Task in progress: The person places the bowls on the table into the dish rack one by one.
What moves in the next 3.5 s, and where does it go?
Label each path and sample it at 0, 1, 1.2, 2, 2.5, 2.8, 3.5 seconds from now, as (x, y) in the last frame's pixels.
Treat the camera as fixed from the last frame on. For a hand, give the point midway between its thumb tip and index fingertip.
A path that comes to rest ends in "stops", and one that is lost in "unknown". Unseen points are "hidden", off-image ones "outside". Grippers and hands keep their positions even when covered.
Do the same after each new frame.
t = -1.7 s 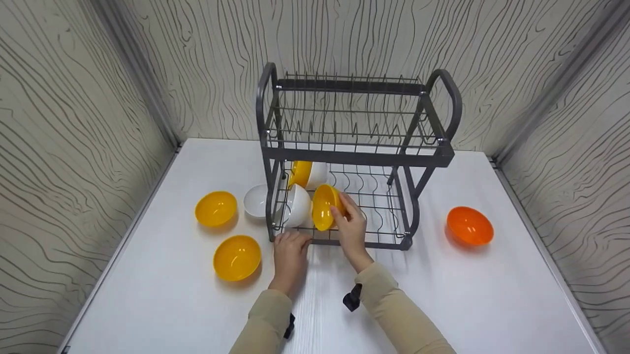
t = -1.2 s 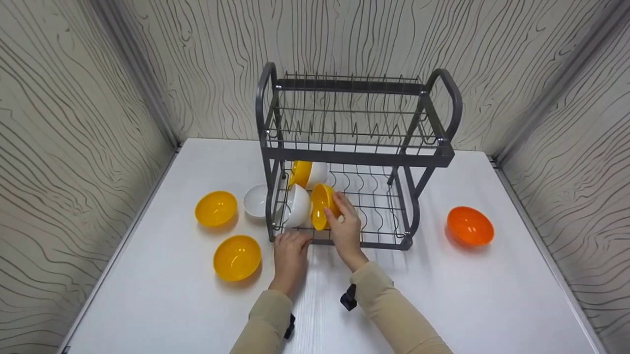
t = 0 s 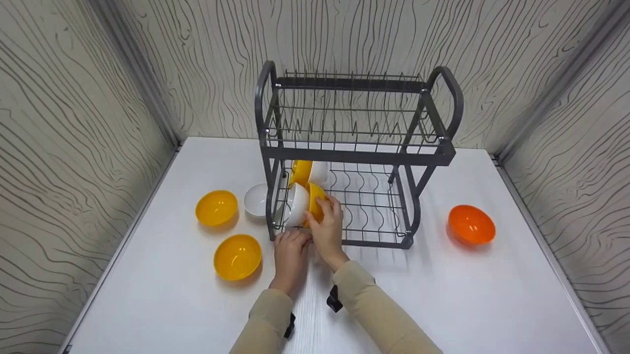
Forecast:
right hand: (318, 213) (321, 214) (322, 214) (348, 220) (400, 221) (435, 221) (463, 228)

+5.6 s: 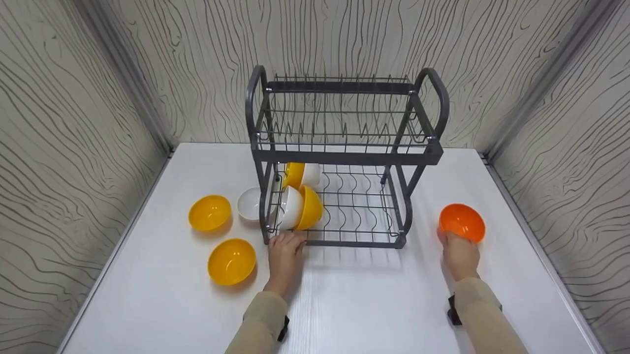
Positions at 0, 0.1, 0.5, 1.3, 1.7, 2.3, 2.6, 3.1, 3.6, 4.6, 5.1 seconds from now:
orange bowl: (462, 223) (462, 223) (461, 222) (461, 220) (457, 215) (445, 211) (441, 209) (434, 207) (424, 208) (372, 224) (360, 225)
left hand: (314, 249) (314, 249) (314, 249) (314, 249) (314, 249) (314, 249) (313, 249) (313, 249) (314, 249) (352, 239) (347, 237)

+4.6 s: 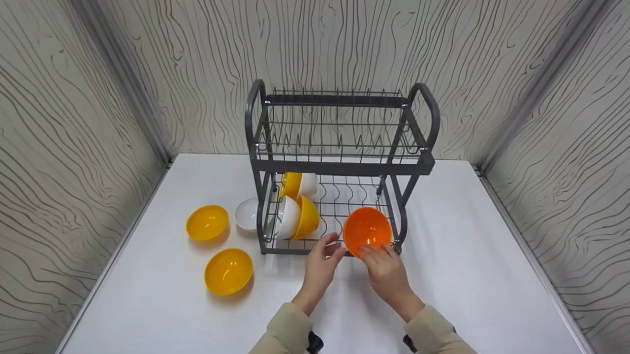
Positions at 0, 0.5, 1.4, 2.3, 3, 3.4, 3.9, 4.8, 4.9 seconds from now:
orange bowl: (367, 232) (356, 234) (355, 239) (352, 237) (352, 235) (353, 228) (349, 211) (335, 188) (333, 188)
left hand: (349, 248) (343, 246) (344, 251) (341, 250) (344, 253) (334, 257) (324, 258) stops
right hand: (368, 260) (357, 264) (382, 239) (382, 234) (377, 225) (378, 218) (372, 201) (344, 183) (341, 182)

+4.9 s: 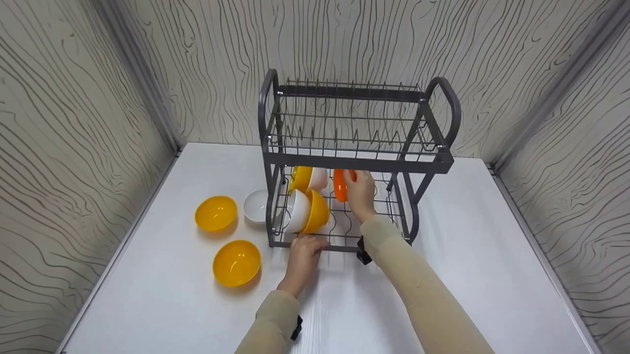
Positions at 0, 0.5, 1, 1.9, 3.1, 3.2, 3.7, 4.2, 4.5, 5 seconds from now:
orange bowl: (344, 183) (338, 183) (336, 183) (336, 183) (328, 181) stops
right hand: (353, 178) (344, 175) (340, 175) (339, 178) (330, 175) (332, 175) (334, 174) (331, 176) (334, 178) (347, 186)

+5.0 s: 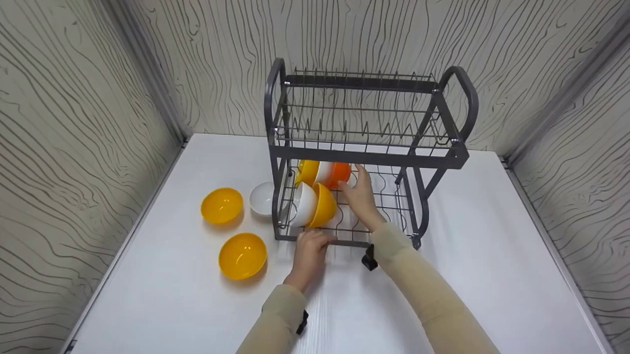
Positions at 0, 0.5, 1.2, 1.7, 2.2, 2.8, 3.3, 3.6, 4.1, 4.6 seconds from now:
yellow bowl: (242, 257) (242, 257) (242, 257) (242, 257) (244, 254) (244, 256) (245, 254) (247, 252) (259, 249) (278, 249)
left hand: (340, 248) (342, 249) (304, 255) (271, 259) (273, 274) (271, 280) (271, 277) (273, 275) (285, 275) (303, 278)
right hand: (355, 180) (376, 232) (375, 246) stops

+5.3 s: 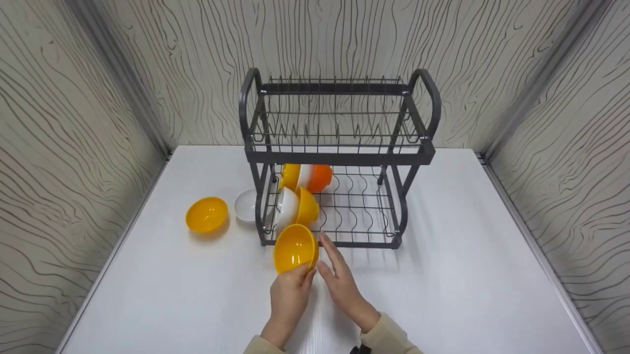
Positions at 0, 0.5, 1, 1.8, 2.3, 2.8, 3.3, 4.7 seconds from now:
yellow bowl: (296, 250) (309, 253) (311, 253) (315, 252) (326, 242) (340, 222) (335, 214) (324, 208)
left hand: (323, 278) (337, 282) (339, 284) (339, 283) (329, 278) (309, 257) (306, 252) (307, 251)
right hand: (327, 254) (331, 253) (333, 249) (337, 248) (347, 234) (360, 217) (353, 211) (327, 210)

